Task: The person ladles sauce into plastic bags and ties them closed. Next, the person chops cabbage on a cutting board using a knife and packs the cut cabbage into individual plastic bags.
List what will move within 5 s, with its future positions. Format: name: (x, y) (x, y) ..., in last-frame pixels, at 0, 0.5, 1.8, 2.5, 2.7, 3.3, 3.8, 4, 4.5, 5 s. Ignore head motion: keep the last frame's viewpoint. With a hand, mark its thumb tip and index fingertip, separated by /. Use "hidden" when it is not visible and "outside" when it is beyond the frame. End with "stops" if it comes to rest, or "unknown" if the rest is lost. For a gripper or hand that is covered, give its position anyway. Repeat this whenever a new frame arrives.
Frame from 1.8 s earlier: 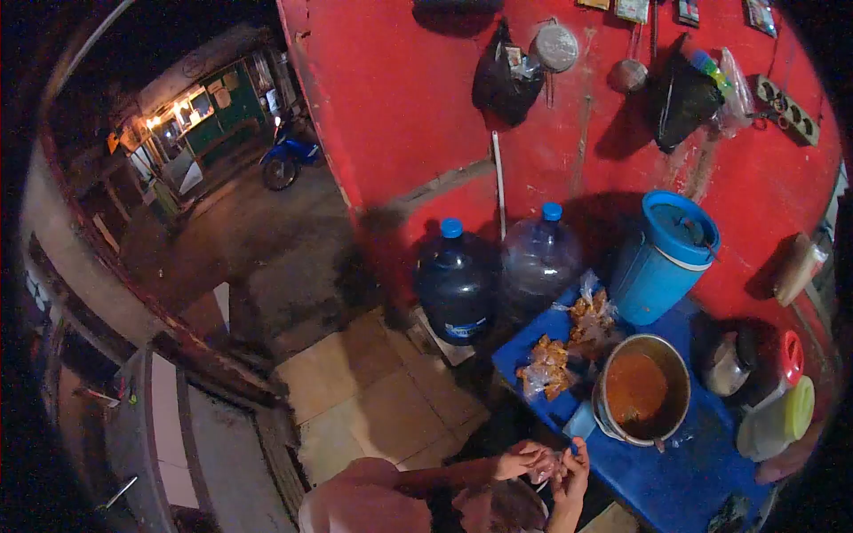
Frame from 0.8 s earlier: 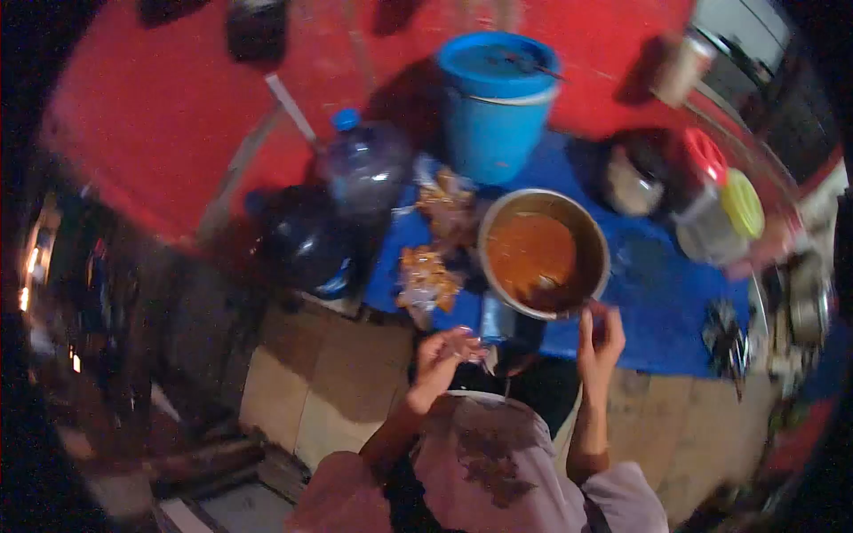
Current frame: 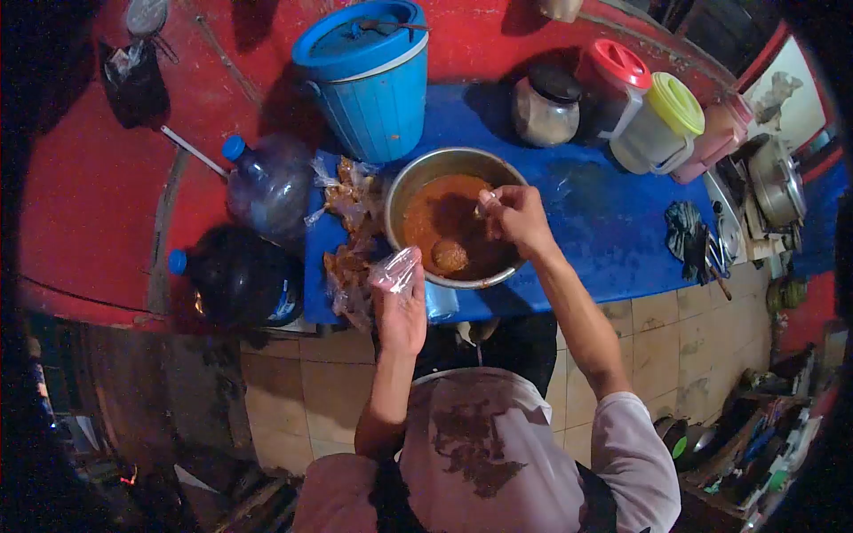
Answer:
small clear plastic bag: (396, 272) (425, 256) (455, 346) (465, 349) (475, 340) (474, 341) (430, 334) (451, 362) (445, 355) (446, 343)
metal spoon: (467, 229) (458, 209) (493, 249) stops
left hand: (381, 280)/(394, 251) (443, 249)/(422, 223) (469, 347)/(460, 341) (462, 354)/(466, 339) (470, 358)/(473, 351) (444, 368)/(449, 367) (440, 350)/(444, 336) (442, 372)/(445, 354) (438, 357)/(438, 350) (435, 349)/(435, 339)
right hand: (482, 195)/(484, 211) (472, 169)/(475, 187) (474, 325)/(476, 309) (463, 341)/(458, 334) (482, 327)/(482, 327) (456, 385)/(456, 372) (460, 359)/(463, 343) (454, 369)/(445, 364) (441, 350)/(442, 347) (445, 344)/(445, 341)

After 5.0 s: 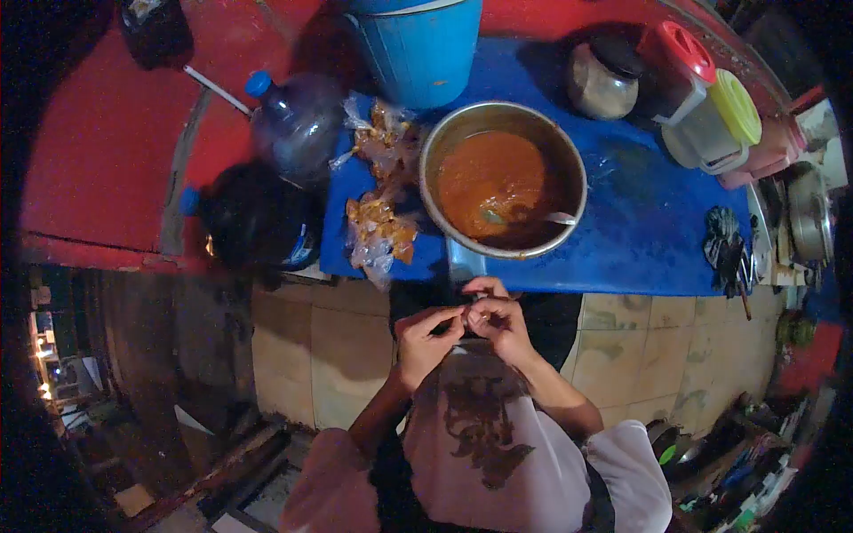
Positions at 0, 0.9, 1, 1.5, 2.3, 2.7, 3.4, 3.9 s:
small clear plastic bag: (469, 312) (435, 259) (420, 251) stops
small clear plastic bag: hidden hidden hidden (469, 270) (495, 318) (471, 317) (483, 310) (499, 326)
left hand: (458, 318)/(459, 307) (411, 258)/(411, 249) (454, 283)/(452, 269) (466, 274)/(464, 267) (453, 280)/(461, 267) (460, 298)/(457, 296) (436, 284)/(439, 292) (515, 335)/(515, 313)
right hand: (469, 314)/(470, 311) (474, 286)/(478, 270) (484, 287)/(485, 268) (480, 294)/(477, 278) (525, 282)/(509, 305) (476, 321)/(493, 319) (528, 318)/(522, 310) (506, 319)/(504, 320)

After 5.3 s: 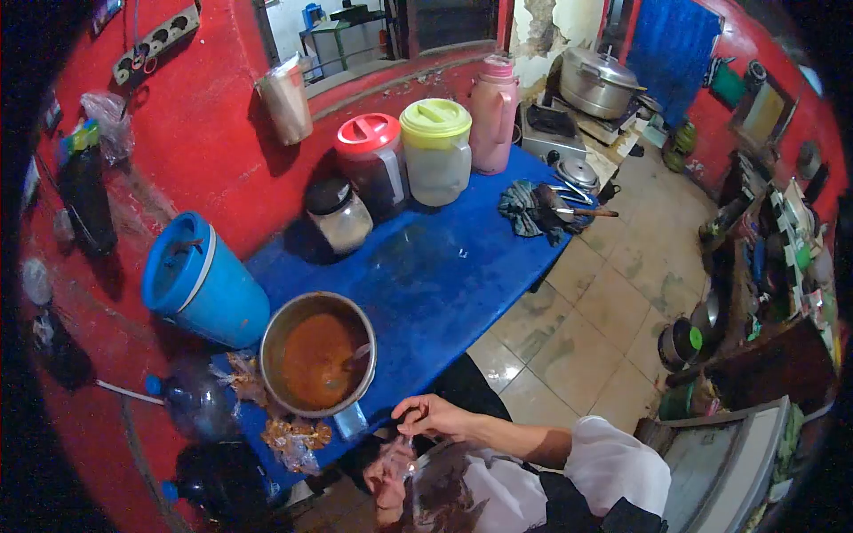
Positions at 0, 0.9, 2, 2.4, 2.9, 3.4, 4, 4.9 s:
small clear plastic bag: (399, 456) (353, 451) (302, 422) (289, 397) (280, 398) (310, 416) (346, 435) (353, 437)
metal spoon: (353, 358) (353, 358) (302, 346) (279, 373) (319, 335) (359, 360) stops
left hand: (391, 478)/(400, 469) (359, 451)/(352, 436) (295, 422)/(291, 410) (297, 390)/(278, 382) (277, 404)/(268, 392) (313, 415)/(307, 412) (351, 433)/(346, 431) (345, 447)/(372, 444)
right hand: (400, 428)/(395, 422) (370, 367)/(382, 356) (283, 316)/(292, 327) (253, 364)/(264, 364) (320, 321)/(320, 323) (323, 408)/(325, 402) (337, 413)/(333, 402) (339, 383)/(304, 387)

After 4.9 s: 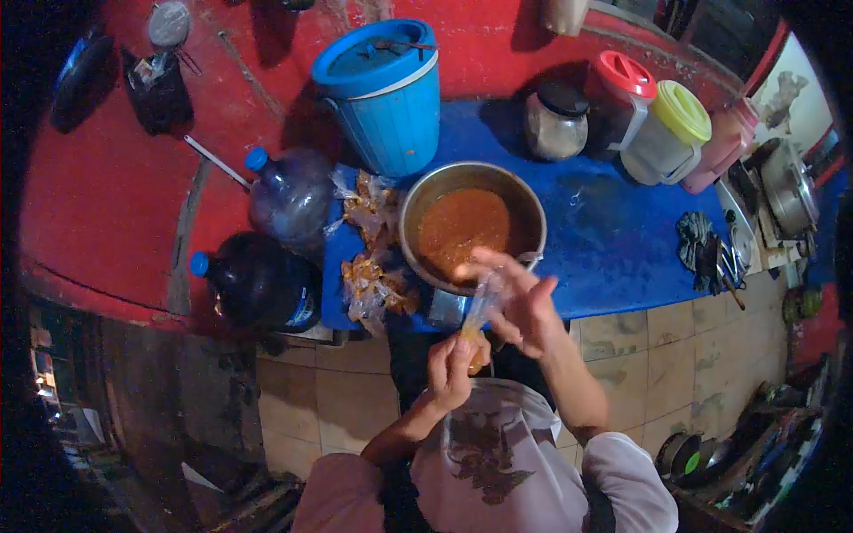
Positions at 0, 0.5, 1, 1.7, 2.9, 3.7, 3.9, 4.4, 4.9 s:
small clear plastic bag: (476, 333) (440, 341) (459, 358) (456, 358) (374, 300) hidden hidden hidden hidden
metal sauce pot: (472, 228) (472, 228) (472, 228) (472, 228) (472, 228) (475, 238) (482, 242) (606, 290) (767, 454)
pack of bluish plastic bags: (446, 308) (446, 308) (446, 308) (446, 308) (446, 308) (414, 310) (382, 257) hidden hidden
left hand: (464, 339)/(486, 352) (439, 345)/(454, 347) (456, 365)/(459, 353) (450, 361)/(449, 353) (395, 309)/(376, 296) (411, 321)/(421, 309) (384, 261)/(388, 254) unknown
right hand: (546, 280)/(481, 256) (437, 396)/(446, 386) (466, 363)/(468, 356) (453, 364)/(456, 360) (500, 313)/(510, 291) (509, 275)/(501, 271) (520, 287)/(511, 276) (603, 372)/(598, 348) (699, 513)/(700, 488)

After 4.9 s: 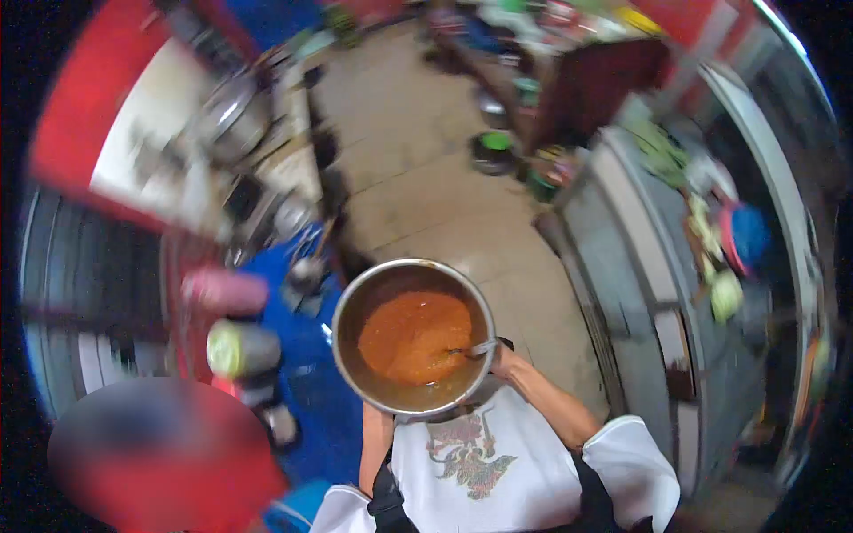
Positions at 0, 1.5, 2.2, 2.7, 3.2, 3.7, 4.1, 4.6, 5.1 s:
metal sauce pot: (413, 337) (719, 462) (749, 433) stops
pack of bluish plastic bags: hidden (726, 401) (802, 383) (813, 364) stops
right hand: (462, 355)/(455, 334) (689, 479)/(689, 471) (725, 448)/(729, 443) (717, 469)/(716, 464) (658, 313)/(658, 314) (591, 287)/(593, 295) (526, 145)/(532, 151) (416, 69)/(422, 71) (304, 90)/(306, 89)

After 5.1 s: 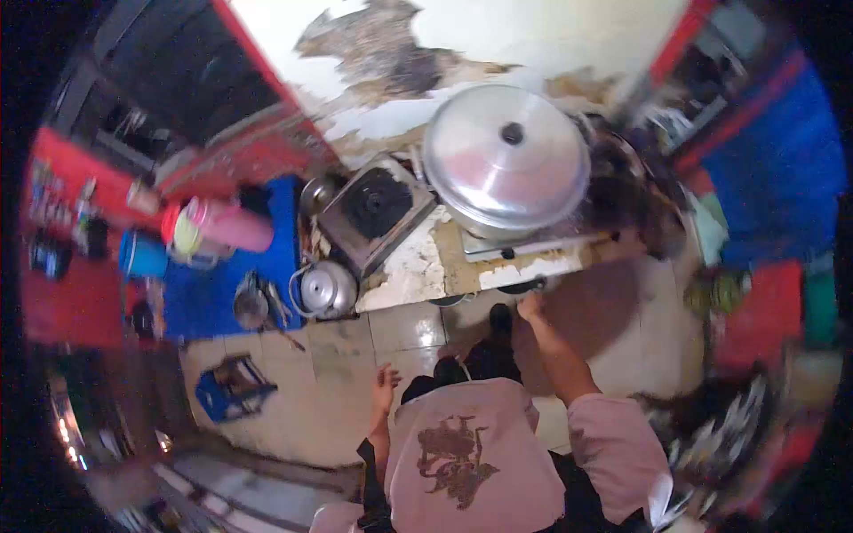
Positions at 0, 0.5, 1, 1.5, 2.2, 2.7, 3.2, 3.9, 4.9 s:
left hand: (389, 368)/(391, 364) (543, 468)/(546, 468) (521, 475)/(523, 475) (389, 440)/(390, 438) outside outside outside outside outside
right hand: (518, 300)/(525, 299) (503, 260)/(512, 258) (497, 327)/(501, 326) (406, 381)/(409, 376) (310, 401)/(312, 396) outside outside outside outside

